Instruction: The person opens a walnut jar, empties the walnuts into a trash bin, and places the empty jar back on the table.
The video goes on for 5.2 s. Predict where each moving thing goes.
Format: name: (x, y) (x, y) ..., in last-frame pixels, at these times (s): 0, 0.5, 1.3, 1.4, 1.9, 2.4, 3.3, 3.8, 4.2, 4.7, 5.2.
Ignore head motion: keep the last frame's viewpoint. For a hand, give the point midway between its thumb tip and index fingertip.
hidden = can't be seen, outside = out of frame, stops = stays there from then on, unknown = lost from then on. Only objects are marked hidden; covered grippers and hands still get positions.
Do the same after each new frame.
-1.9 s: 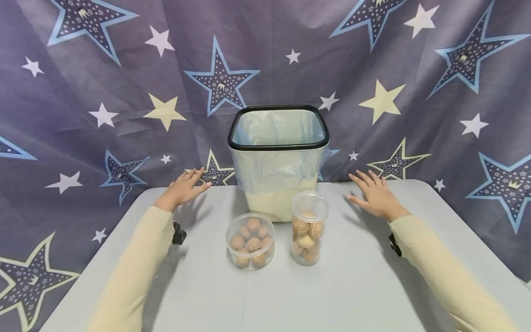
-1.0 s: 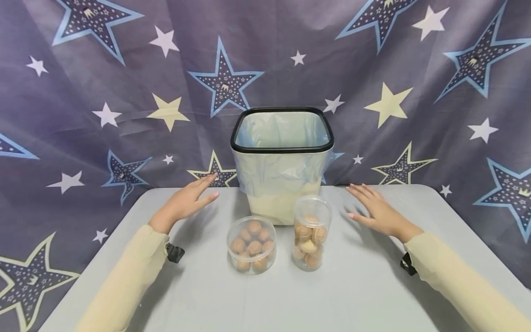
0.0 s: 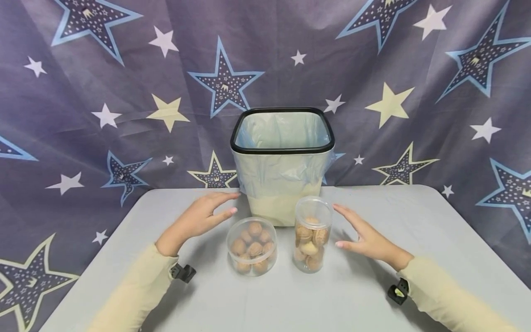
tall clear plastic jar of walnuts: (311, 242) (311, 242) (312, 241) (312, 241) (311, 241) (312, 242) (312, 241) (309, 241) (307, 242) (305, 239) (301, 238)
clear round plastic jar lid: (314, 213) (314, 213) (314, 213) (314, 213) (314, 212) (314, 212) (315, 213) (311, 210) (305, 208) (294, 204) (285, 204)
left hand: (233, 202) (258, 211) (290, 210) (293, 209) (303, 208) (309, 208) (312, 208) (307, 204) (301, 204) (290, 199) (277, 198)
right hand: (329, 223) (318, 230) (309, 235) (309, 235) (307, 239) (306, 240) (305, 243) (305, 241) (303, 243) (302, 238) (299, 237)

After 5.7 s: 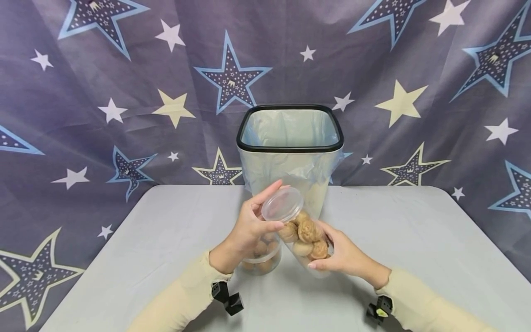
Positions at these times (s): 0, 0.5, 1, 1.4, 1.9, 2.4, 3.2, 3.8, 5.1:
clear round plastic jar lid: (283, 206) (275, 209) (272, 221) (273, 230) (274, 232) stops
left hand: (277, 199) (271, 205) (272, 220) (273, 230) (273, 234) stops
right hand: (302, 239) (301, 241) (306, 241) (308, 247) stops

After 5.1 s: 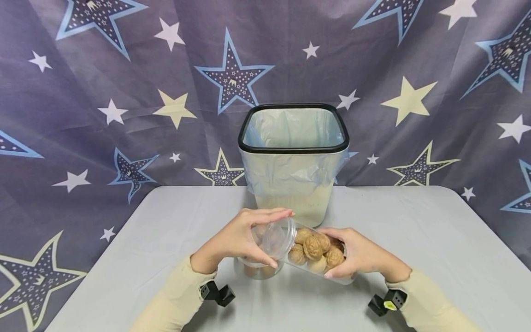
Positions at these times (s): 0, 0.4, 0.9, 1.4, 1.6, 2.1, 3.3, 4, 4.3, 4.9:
tall clear plastic jar of walnuts: (311, 249) (310, 244) (311, 236) (316, 238) (316, 244) (317, 246) (317, 237) (320, 245) (320, 246) (319, 241)
clear round plastic jar lid: (279, 239) (279, 231) (279, 220) (283, 223) (283, 232) (283, 235) (282, 223) (286, 234) (285, 234) (285, 227)
left hand: (279, 239) (279, 230) (277, 216) (272, 226) (272, 231) (273, 231) (273, 220) (275, 232) (276, 231) (276, 225)
right hand: (312, 254) (311, 249) (310, 243) (316, 244) (317, 249) (318, 250) (317, 242) (323, 251) (323, 250) (321, 246)

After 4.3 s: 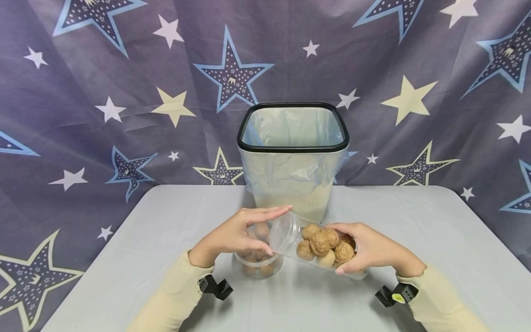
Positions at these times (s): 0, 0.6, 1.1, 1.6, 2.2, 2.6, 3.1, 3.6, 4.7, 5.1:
clear round plastic jar lid: (285, 233) (284, 227) (282, 221) (283, 222) (281, 236) (281, 235) (282, 229) (282, 222) (283, 228) (283, 233)
left hand: (276, 231) (275, 225) (273, 219) (272, 218) (273, 235) (274, 233) (275, 228) (274, 219) (275, 231) (277, 232)

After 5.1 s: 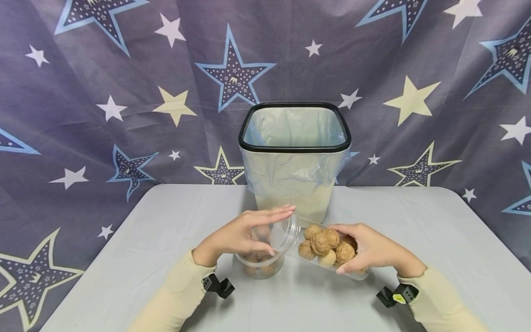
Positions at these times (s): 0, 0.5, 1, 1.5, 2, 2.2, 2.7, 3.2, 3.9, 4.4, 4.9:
tall clear plastic jar of walnuts: (321, 245) (320, 244) (318, 239) (316, 237) (321, 241) (322, 249) (322, 246) (323, 235) (325, 242) (322, 254) (322, 251)
clear round plastic jar lid: (285, 233) (284, 231) (282, 226) (281, 223) (288, 224) (289, 234) (291, 231) (294, 213) (294, 222) (288, 241) (287, 237)
left hand: (278, 233) (277, 229) (276, 223) (278, 216) (278, 225) (280, 234) (281, 229) (284, 211) (282, 220) (280, 241) (280, 236)
right hand: (323, 251) (322, 249) (318, 245) (317, 242) (323, 246) (326, 253) (325, 251) (323, 239) (326, 247) (323, 259) (322, 255)

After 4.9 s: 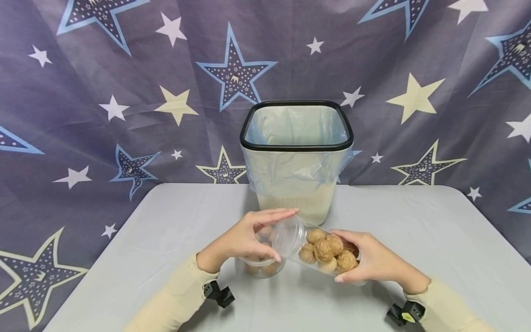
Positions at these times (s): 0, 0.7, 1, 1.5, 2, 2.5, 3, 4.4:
tall clear plastic jar of walnuts: (324, 251) (321, 242) (320, 240) (323, 253) (323, 257) (323, 252) (324, 251) (331, 251)
clear round plastic jar lid: (289, 236) (288, 227) (287, 222) (287, 239) (287, 243) (287, 236) (287, 232) (245, 217)
left hand: (281, 236) (283, 222) (283, 218) (278, 236) (279, 241) (280, 234) (280, 228) (240, 214)
right hand: (324, 255) (323, 247) (322, 244) (322, 258) (323, 261) (323, 256) (323, 255) (333, 254)

